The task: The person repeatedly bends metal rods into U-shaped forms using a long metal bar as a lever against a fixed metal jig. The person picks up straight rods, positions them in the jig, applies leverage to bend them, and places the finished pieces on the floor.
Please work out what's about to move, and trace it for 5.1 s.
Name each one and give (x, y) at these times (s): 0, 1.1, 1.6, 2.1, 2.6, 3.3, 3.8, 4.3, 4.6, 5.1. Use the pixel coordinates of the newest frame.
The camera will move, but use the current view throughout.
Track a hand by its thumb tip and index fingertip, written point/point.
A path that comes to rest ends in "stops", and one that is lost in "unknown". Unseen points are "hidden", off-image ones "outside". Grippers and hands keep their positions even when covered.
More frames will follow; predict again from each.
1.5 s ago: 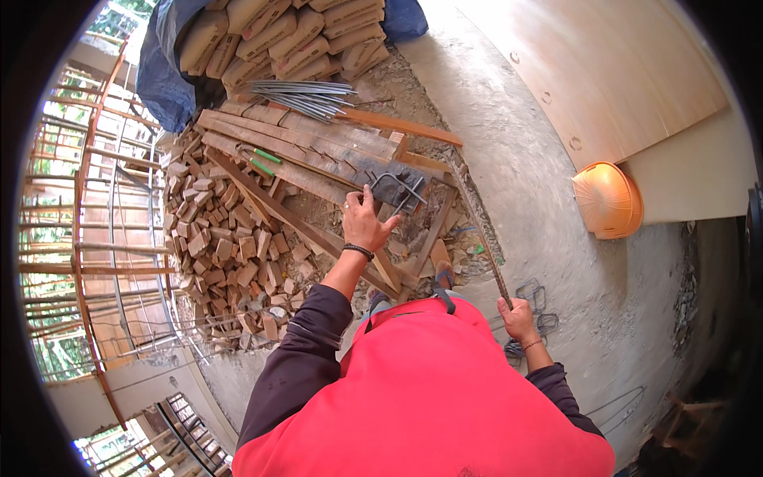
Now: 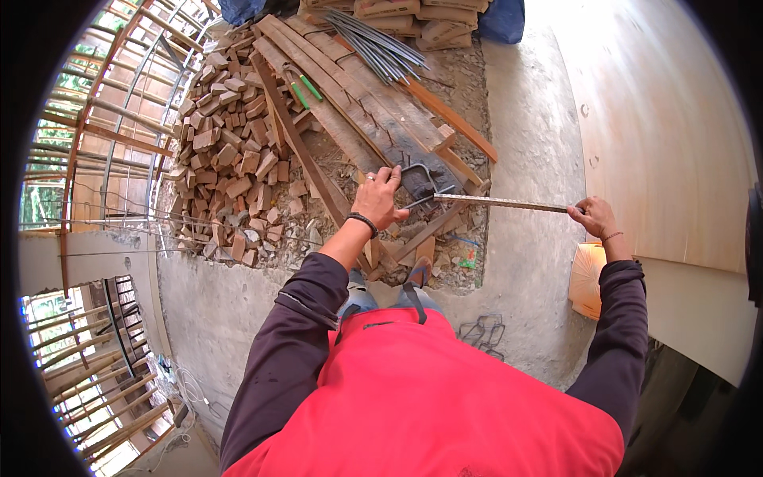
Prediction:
long ribbed metal lever bar: (507, 203) (505, 194) (508, 201) (484, 255) (449, 265) (442, 281) (422, 277) (455, 287) (532, 207) (531, 167)
thin steel rod: (417, 185) (418, 180) (419, 180) (422, 178) (423, 178) (422, 177) (422, 176) (422, 176) (408, 222) (423, 240)
left hand: (402, 213)/(397, 168) (403, 206)/(396, 163) (404, 206)/(398, 164) (409, 202)/(403, 161) (411, 203)/(405, 161) (409, 205)/(402, 163) (407, 207)/(401, 164) (409, 203)/(399, 162) (394, 219)/(426, 230) (409, 278)/(403, 235)
right hand: (567, 210)/(579, 215) (564, 196)/(584, 204) (571, 209)/(582, 214) (511, 314)/(516, 332) (447, 331)/(454, 346) (437, 342)/(438, 364) (401, 343)/(400, 363) (424, 337)/(433, 354) (447, 290)/(458, 302) (452, 247)/(459, 266)

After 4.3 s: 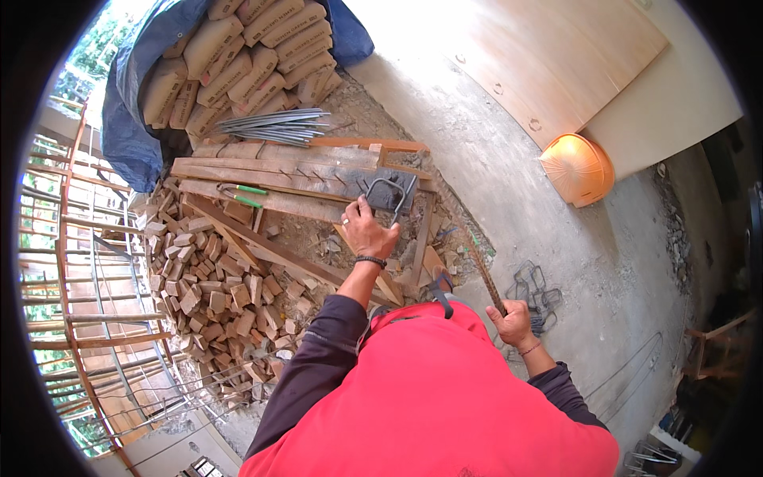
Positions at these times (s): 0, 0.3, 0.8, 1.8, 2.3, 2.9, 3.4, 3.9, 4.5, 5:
long ribbed metal lever bar: (476, 253) (475, 142) (451, 118) (485, 181) (479, 176) (474, 197) (462, 171) (458, 167) (465, 161) (465, 161)
thin steel rod: (385, 194) (401, 228) (423, 232) (380, 191) (382, 195) (388, 195) (388, 197) (386, 194) (375, 188) (379, 193)
left hand: (391, 222)/(361, 197) (390, 232)/(419, 225) (436, 268)/(406, 244) (345, 202)/(372, 174) (355, 199)/(371, 180) (359, 198)/(374, 181) (361, 211)/(375, 181) (359, 197)/(376, 177) (365, 210)/(382, 181) (368, 215)/(373, 158)
right hand: (485, 308)/(503, 317) (470, 249)/(485, 254) (447, 219)/(464, 228) (491, 265)/(503, 270) (516, 243)/(520, 250) (527, 183)/(543, 183) (501, 139)/(519, 137) (494, 130)/(511, 128) stops

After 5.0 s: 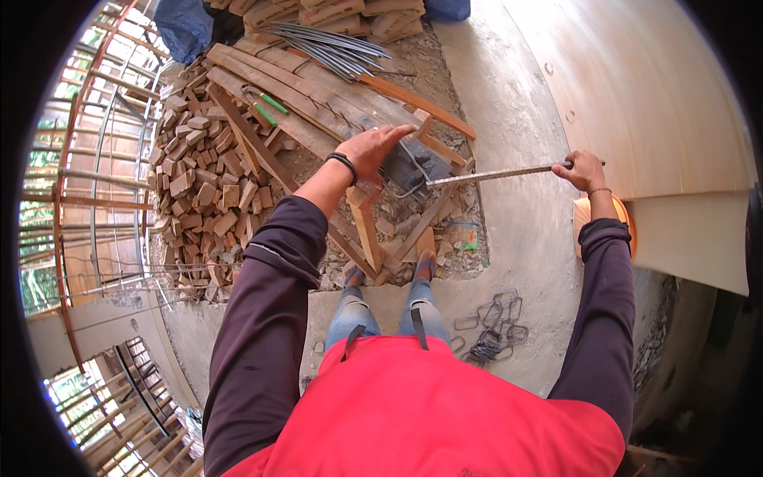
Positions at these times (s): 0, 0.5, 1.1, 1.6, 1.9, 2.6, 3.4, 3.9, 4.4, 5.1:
long ribbed metal lever bar: (507, 173) (496, 220) (443, 264) (467, 264) (501, 270) (425, 334) (486, 292) (458, 323) (429, 313) (431, 311)
thin steel rod: (403, 165) (406, 165) (408, 167) (406, 171) (421, 172) (457, 296) hidden hidden hidden hidden
left hand: (381, 182)/(414, 126) (379, 176)/(401, 139) (382, 179)/(403, 140) (381, 174)/(414, 130) (396, 180)/(422, 144) (439, 296)/(456, 278) (367, 267)/(364, 251) (383, 260)/(387, 242) (359, 251)/(370, 233) (349, 245)/(363, 224)
right hand: (552, 166)/(574, 170) (538, 252)/(557, 267) (445, 319)/(452, 343) (470, 309)/(471, 326) (478, 325)/(465, 334) (415, 357)/(406, 367) (473, 318)/(467, 326) (446, 335)/(440, 342) (413, 327)/(409, 334) (414, 326)/(411, 331)

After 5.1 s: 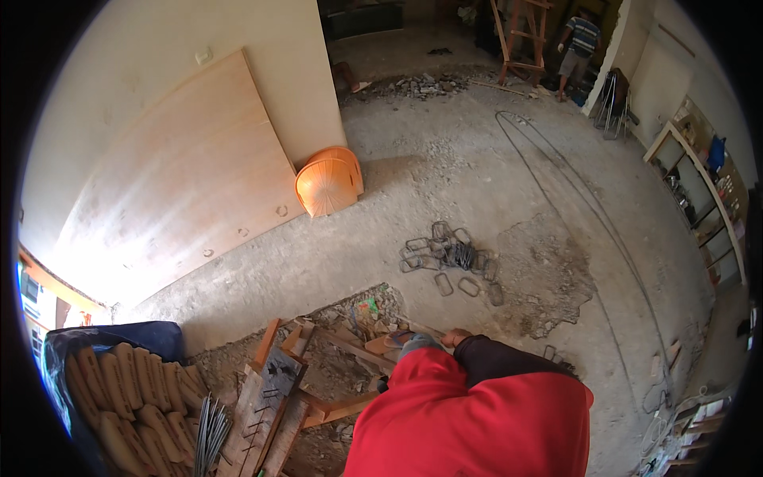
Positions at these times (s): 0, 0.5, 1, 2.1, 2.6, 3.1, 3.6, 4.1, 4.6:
long ribbed metal lever bar: (423, 328) (424, 325) hidden (454, 322) (476, 342) (459, 328) (445, 299) (434, 275) (411, 240)
thin steel rod: hidden hidden hidden hidden hidden hidden (210, 419) (291, 339) (297, 318)
left hand: (363, 416)/(349, 407) (361, 423)/(344, 414) (394, 461)/(368, 440) (215, 413)/(206, 408) (213, 422)/(209, 421) (217, 426)/(214, 427) (211, 423)/(207, 418) (344, 291)/(340, 294) (349, 256)/(344, 262)
right hand: (440, 339)/(449, 339) (439, 340)/(449, 340) (446, 330)/(455, 332) (479, 342)/(488, 343) (492, 363)/(496, 364) (480, 349)/(489, 349) (497, 350)/(504, 344) (458, 281)/(470, 280) (435, 240)/(447, 242)

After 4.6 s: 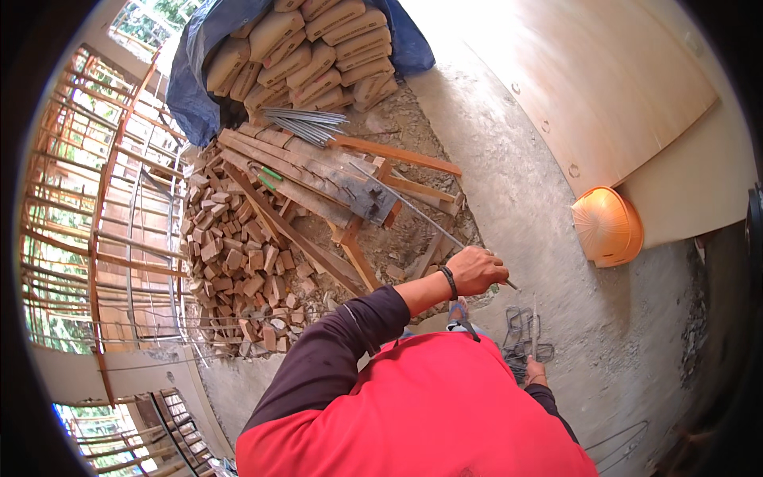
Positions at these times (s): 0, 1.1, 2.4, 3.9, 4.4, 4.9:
long ribbed metal lever bar: (534, 328) (533, 318) (537, 293) (448, 176) (456, 182) (458, 223)
thin steel rod: (432, 222) (415, 221) (412, 228) (403, 225) (408, 225) (386, 237)
left hand: (500, 284)/(495, 277) (486, 264)/(481, 260) (482, 282)/(475, 279) (471, 283)/(445, 260) (469, 287)/(469, 279) (394, 298)/(399, 309)
right hand: (529, 355)/(524, 366) (538, 346)/(541, 356) (545, 325)/(555, 337) (484, 150)/(503, 147) (498, 165)/(516, 166) (507, 238)/(527, 249)

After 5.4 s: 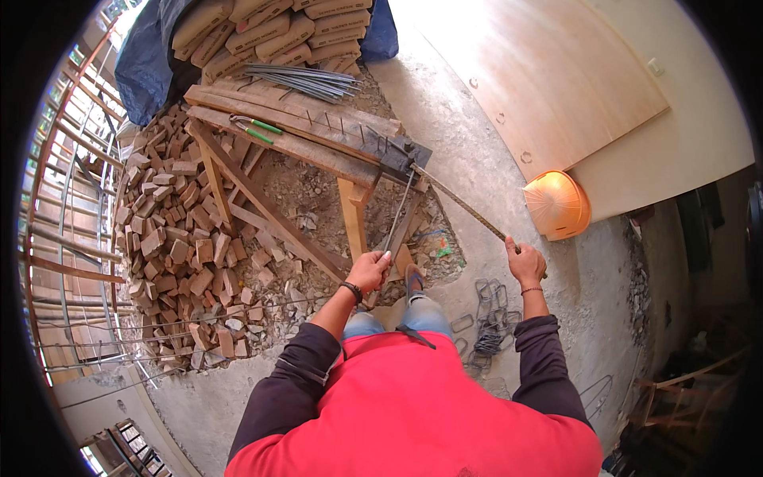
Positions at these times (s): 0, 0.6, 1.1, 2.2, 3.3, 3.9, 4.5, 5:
long ribbed metal lever bar: (467, 209) (460, 214) (452, 220) (463, 232) (487, 210) (479, 191) (467, 185) (465, 175)
thin steel rod: (405, 193) (405, 187) (400, 188) (401, 181) (406, 162) (406, 169) (405, 173) (408, 175)
left hand: (390, 252)/(392, 267) (385, 257)/(388, 271) (368, 252)/(372, 264) (368, 225)/(370, 234) (451, 197)/(451, 198) (451, 192)/(451, 196) (448, 201)/(451, 207) (451, 203)/(455, 209)
right hand: (508, 238)/(518, 257) (503, 247)/(517, 266) (494, 264)/(502, 287) (479, 275)/(480, 297) (508, 262)/(508, 284) (509, 238)/(513, 258) (516, 207)/(526, 220) (511, 167)/(525, 169)

